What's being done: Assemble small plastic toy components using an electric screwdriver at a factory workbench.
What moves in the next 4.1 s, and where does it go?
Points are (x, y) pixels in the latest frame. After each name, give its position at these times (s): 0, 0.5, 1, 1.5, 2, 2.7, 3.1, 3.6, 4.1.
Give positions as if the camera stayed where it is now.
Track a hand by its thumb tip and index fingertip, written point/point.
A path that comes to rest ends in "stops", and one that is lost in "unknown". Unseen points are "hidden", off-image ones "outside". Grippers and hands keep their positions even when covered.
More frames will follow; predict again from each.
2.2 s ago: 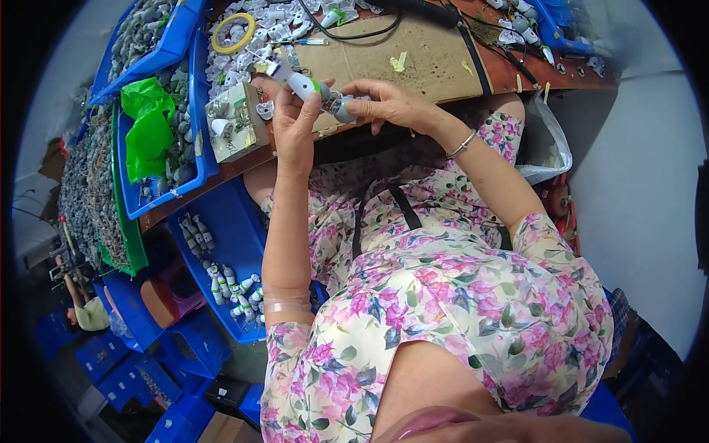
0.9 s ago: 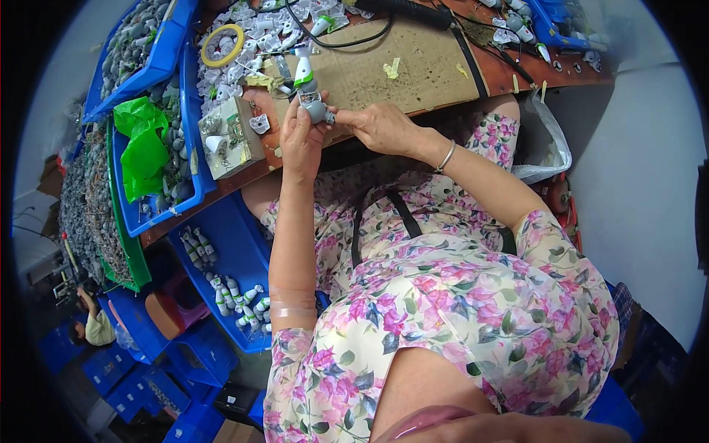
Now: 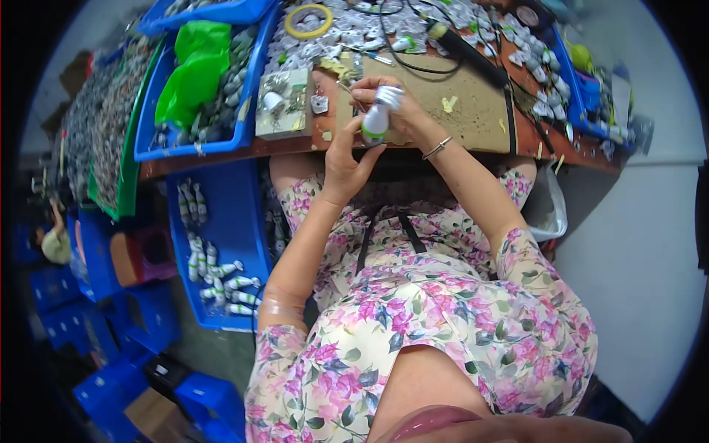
white and grey toy with green band: (376, 124) (366, 121) (334, 108) (335, 105) (337, 98) (332, 84) (322, 84) (302, 87) (390, 119)
left hand: (380, 145)/(365, 117) (376, 146)/(356, 119) (346, 132)/(319, 107) (349, 131)/(319, 103) (349, 129)/(320, 100) (356, 112)/(315, 89) (347, 115)/(307, 92) (320, 115)/(294, 91) (376, 142)/(371, 119)
right hand: (356, 92)/(352, 90) (321, 88)/(324, 90) (318, 85)/(325, 88) (322, 77)/(330, 82) (315, 78)/(323, 83) (326, 95)/(332, 83) (321, 96)/(326, 76) (315, 77)/(319, 86) (292, 70)/(264, 79)

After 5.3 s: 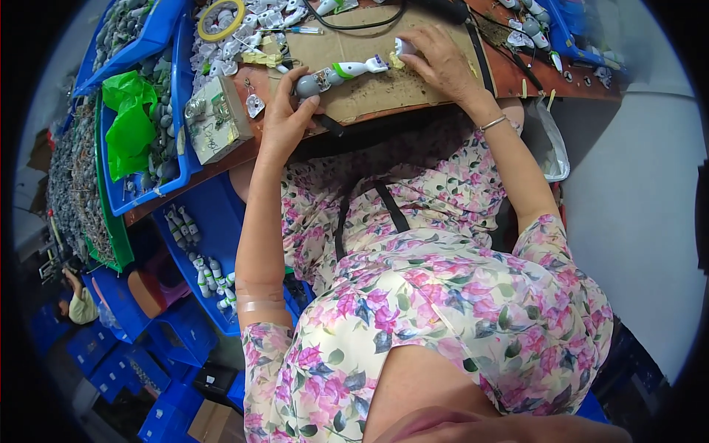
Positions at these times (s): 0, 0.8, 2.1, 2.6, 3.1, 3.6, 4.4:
white and grey toy with green band: (338, 73) (324, 87) (358, 74) (358, 74) (364, 74) (359, 77) (359, 77)
white plastic cover with red button: (404, 47) (329, 84) (343, 80) (343, 81) (349, 80) (344, 83) (344, 83)
black electric screwdriver: (443, 8) (443, 8) outside outside outside outside outside
left hand: (317, 97)/(308, 72) (323, 102)/(309, 81) (341, 95)/(336, 71) (344, 97)/(332, 70) (347, 100)/(339, 74) (333, 73)/(312, 49) (324, 76)/(321, 71)
right hand: (405, 56)/(403, 35) (334, 91)/(327, 74) outside outside outside outside outside

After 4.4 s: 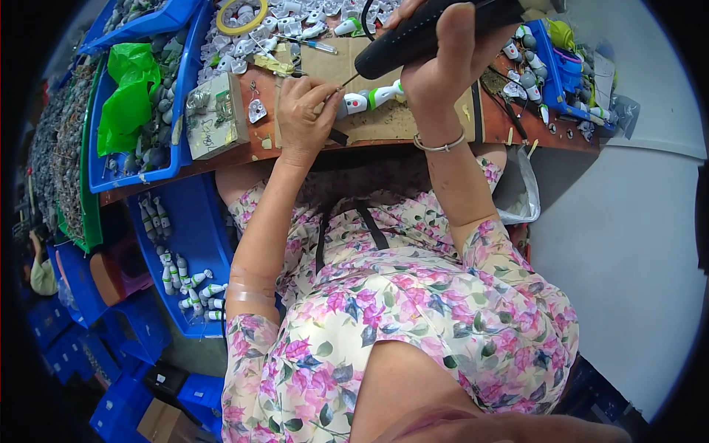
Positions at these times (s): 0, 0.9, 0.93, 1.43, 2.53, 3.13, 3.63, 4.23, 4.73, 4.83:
white and grey toy with green band: (369, 100) (360, 99) (361, 100) (357, 106) (366, 99) (296, 84) (273, 122) (271, 145) (225, 152) (216, 147)
black electric screwdriver: (427, 35) (410, 40) (409, 40) (388, 44) (393, 38) (417, 53) (426, 48) stops
left hand: (337, 92)/(336, 87) (343, 112)/(337, 90) (342, 114)/(336, 91) (342, 120)/(340, 95) (340, 115)/(341, 91) (307, 115)/(306, 92) (305, 129)/(296, 106) (299, 146)/(289, 128) (259, 146)/(242, 132) (250, 141)/(233, 129)
right hand: (454, 7)/outside (384, 35)/outside (380, 37)/outside (354, 73)/(402, 5) outside (381, 44)/(391, 21) (331, 56)/(316, 66) (273, 75)/(271, 85) (253, 88)/(256, 85) (250, 87)/(253, 89)

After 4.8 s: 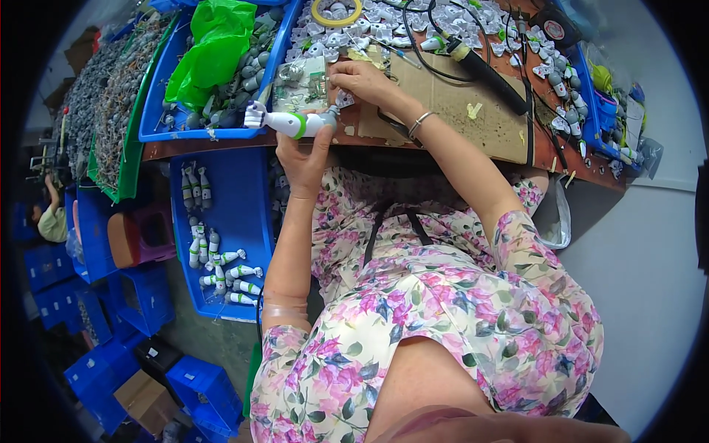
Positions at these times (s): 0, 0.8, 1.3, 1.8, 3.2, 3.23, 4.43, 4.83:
white and grey toy with green band: (297, 124) (307, 105) (340, 79) (332, 79) (423, 128) (435, 139) (285, 204) (286, 201)
left hand: (328, 128)/(312, 114) (335, 117)/(319, 108) (352, 101)/(329, 92) (350, 104)/(326, 92) (431, 153)/(431, 131) (443, 164)/(444, 143) (296, 219)/(288, 217) (292, 218)/(291, 211)
right hand: (331, 81)/(331, 85) (328, 75)/(330, 85) (332, 97)/(340, 75) (331, 96)/(341, 74) (491, 121)/(487, 116) (507, 133)/(505, 128) (539, 160)/(544, 158) (543, 159)/(547, 158)

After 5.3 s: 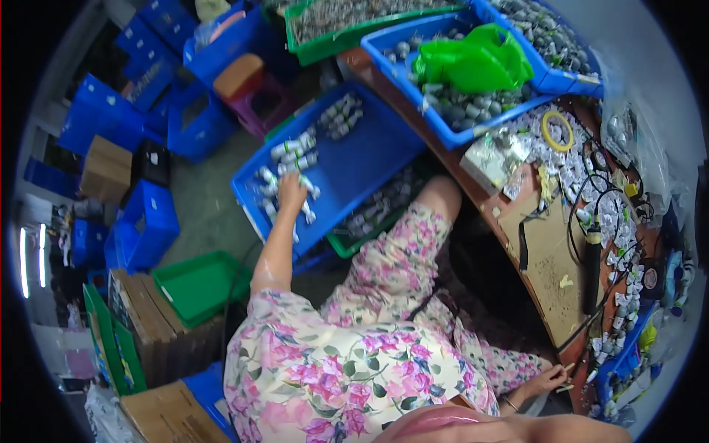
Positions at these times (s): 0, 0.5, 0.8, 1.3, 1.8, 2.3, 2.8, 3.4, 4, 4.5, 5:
white and grey toy with green band and wires: (280, 191) (280, 191) (288, 180) (385, 108) (578, 268) (562, 280) (544, 256) (511, 196) (496, 183) (528, 205) (548, 230)
left hand: (302, 184)/(298, 172) (282, 195)/(277, 182) (286, 192)/(281, 186) (352, 116)/(347, 103) (538, 232)/(551, 221) (535, 261)/(549, 246) (502, 221)/(517, 208) (455, 170)/(467, 155) (451, 162)/(461, 147) (479, 171)/(492, 160) (513, 201)/(522, 185)
right hand: (562, 367)/(561, 367) (558, 366)/(557, 368) (557, 368)/(557, 370) (554, 358)/(558, 356) (510, 259)/(528, 243) (507, 293)/(533, 288) (561, 258)/(574, 250) (530, 180)/(538, 171) (524, 161)/(532, 157) (436, 250)/(417, 246) (505, 238)/(490, 229)

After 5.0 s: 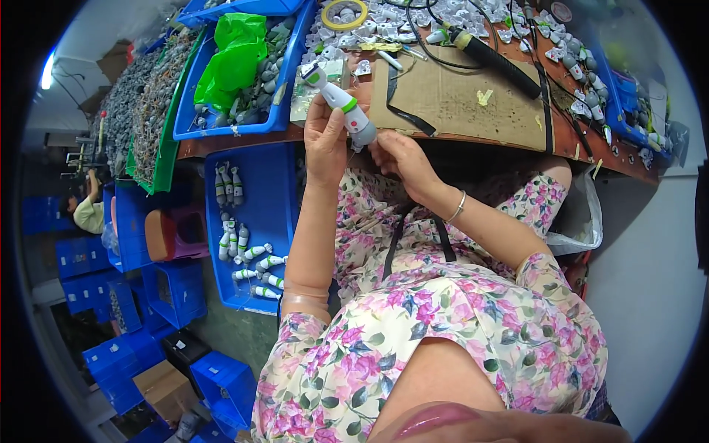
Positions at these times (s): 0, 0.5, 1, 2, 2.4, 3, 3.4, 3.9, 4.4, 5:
white and grey toy with green band and wires: (347, 107) (329, 130) (320, 126) (313, 88) (304, 89) (307, 89) (314, 85) (312, 86) (310, 88) (453, 75)
left hand: (338, 110)/(334, 91) (312, 137)/(313, 110) (306, 127)/(301, 110) (296, 87)/(292, 74) (288, 87)/(286, 73) (291, 87)/(290, 72) (298, 83)/(294, 69) (304, 86)/(293, 70) (301, 86)/(294, 69) (447, 84)/(448, 65)
right hand: (382, 132)/(369, 139) (365, 116)/(354, 121) (346, 87)/(340, 90) (352, 81)/(359, 80) (348, 84)/(353, 84) (347, 85)/(353, 85) (340, 74)/(348, 74) (323, 86)/(329, 85) (341, 89)/(349, 95) (496, 68)/(503, 57)

